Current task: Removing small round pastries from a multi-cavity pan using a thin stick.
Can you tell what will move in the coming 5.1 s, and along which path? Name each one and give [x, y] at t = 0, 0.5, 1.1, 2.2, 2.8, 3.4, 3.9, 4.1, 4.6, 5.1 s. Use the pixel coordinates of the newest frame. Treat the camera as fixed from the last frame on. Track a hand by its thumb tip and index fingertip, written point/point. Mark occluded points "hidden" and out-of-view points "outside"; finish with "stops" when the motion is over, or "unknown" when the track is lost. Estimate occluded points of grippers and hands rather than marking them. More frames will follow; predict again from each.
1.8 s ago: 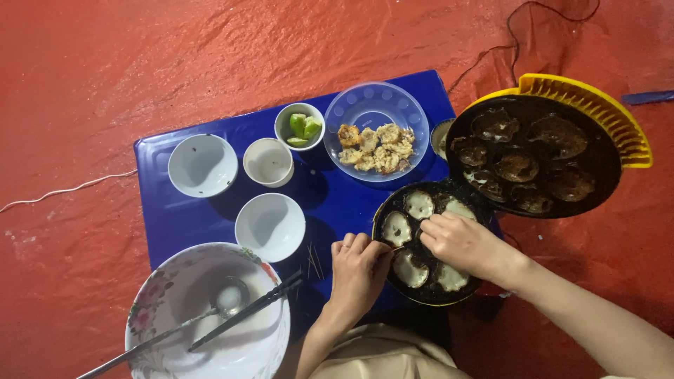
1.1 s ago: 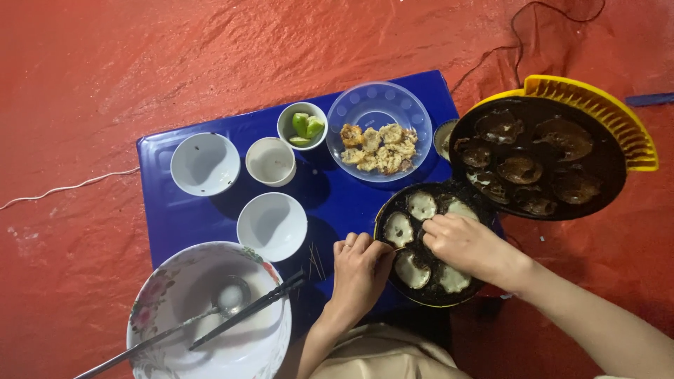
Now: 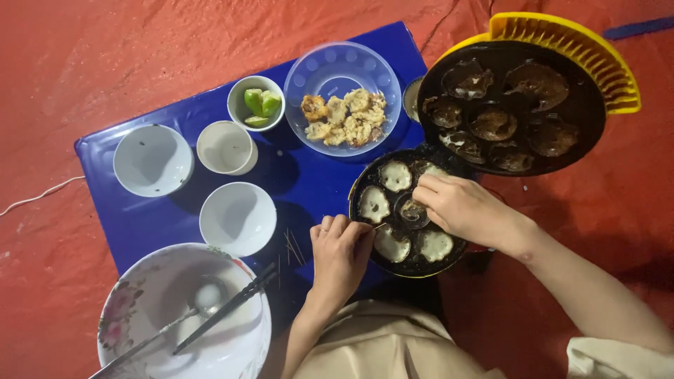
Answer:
right hand: [428, 209]/[423, 205] [419, 203]/[426, 209] [413, 198]/[420, 206] [418, 204]/[426, 211] [420, 203]/[416, 202] [406, 210]/[414, 215] stops

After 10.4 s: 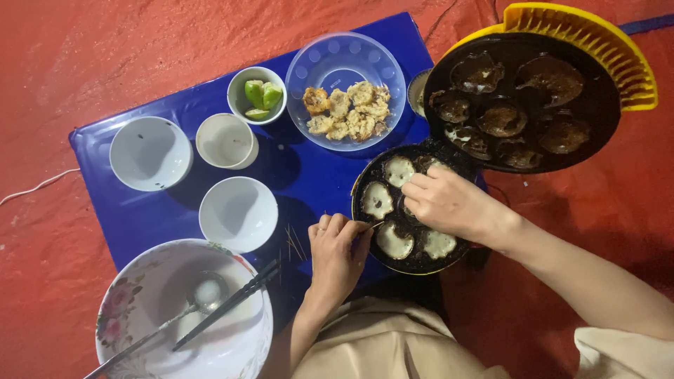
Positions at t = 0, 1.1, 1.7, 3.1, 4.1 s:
thin wooden toothpick: [376, 224] [375, 225] [369, 225] [369, 221] [350, 219]
left hand: [369, 232]/[370, 231] [367, 232]/[368, 232] [361, 231]/[362, 233] [362, 228]/[362, 229] [344, 226]/[343, 227]
right hand: [411, 198]/[420, 206] [419, 200]/[421, 205] [434, 206]/[434, 200] [400, 180]/[402, 183] [385, 170]/[388, 171]

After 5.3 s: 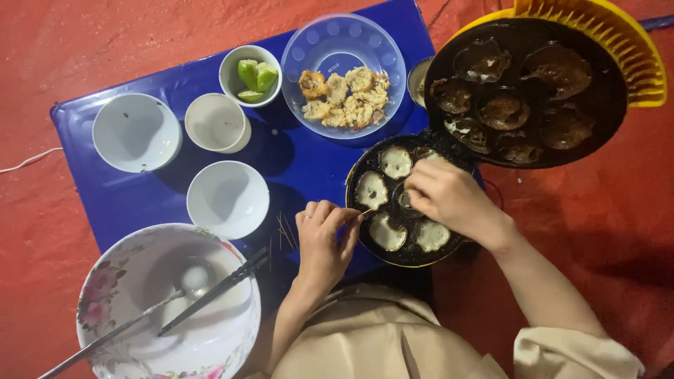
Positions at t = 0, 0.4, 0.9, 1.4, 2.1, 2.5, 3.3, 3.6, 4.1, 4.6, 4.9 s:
thin wooden toothpick: [365, 212] [366, 211] [362, 211] [359, 212] [354, 214] [358, 214] [358, 213] [357, 213] [359, 214] [359, 214] [352, 215]
left hand: [361, 219]/[359, 218] [360, 218]/[359, 219] [356, 217]/[356, 217] [351, 219]/[351, 219] [346, 221]/[346, 221] [352, 221]/[351, 221] [352, 219]/[352, 219] [350, 220]/[350, 220] [352, 222]/[351, 221] [352, 223]/[352, 222] [345, 223]/[345, 222]
right hand: [406, 186]/[414, 195] [415, 193]/[425, 198] [413, 189]/[422, 201] [414, 189]/[420, 194] [407, 189]/[412, 196] [411, 211]/[422, 213] [428, 199]/[433, 204] [407, 202]/[413, 203] [400, 200]/[404, 199] [406, 196]/[405, 204] [403, 196]/[402, 199]

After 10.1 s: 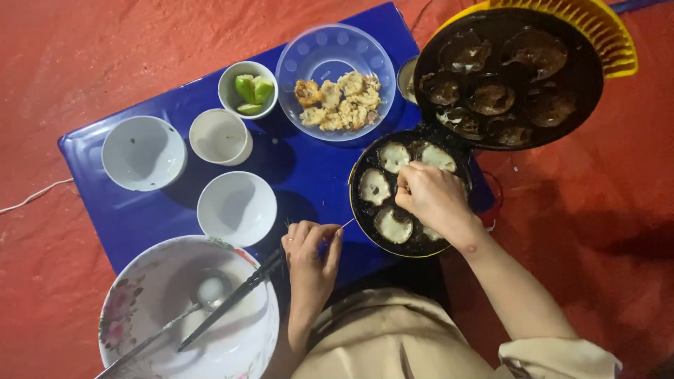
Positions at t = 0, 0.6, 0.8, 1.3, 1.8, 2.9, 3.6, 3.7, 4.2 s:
thin wooden toothpick: [347, 223] [350, 218] [349, 217] [351, 216] [364, 216] [369, 201] stops
left hand: [340, 232]/[341, 232] [344, 225]/[346, 226] [343, 224]/[345, 224] [345, 224]/[346, 224] [357, 224]/[358, 223] [363, 205]/[363, 207] [365, 209]/[362, 207] [364, 210]/[362, 208] [357, 213]/[358, 213]
right hand: [406, 191]/[406, 194] [407, 193]/[404, 192] [402, 191]/[407, 198] [400, 185]/[410, 198] [427, 197]/[433, 203] [404, 199]/[405, 192] [404, 196]/[405, 193] [404, 196]/[405, 193] [410, 195]/[411, 192]

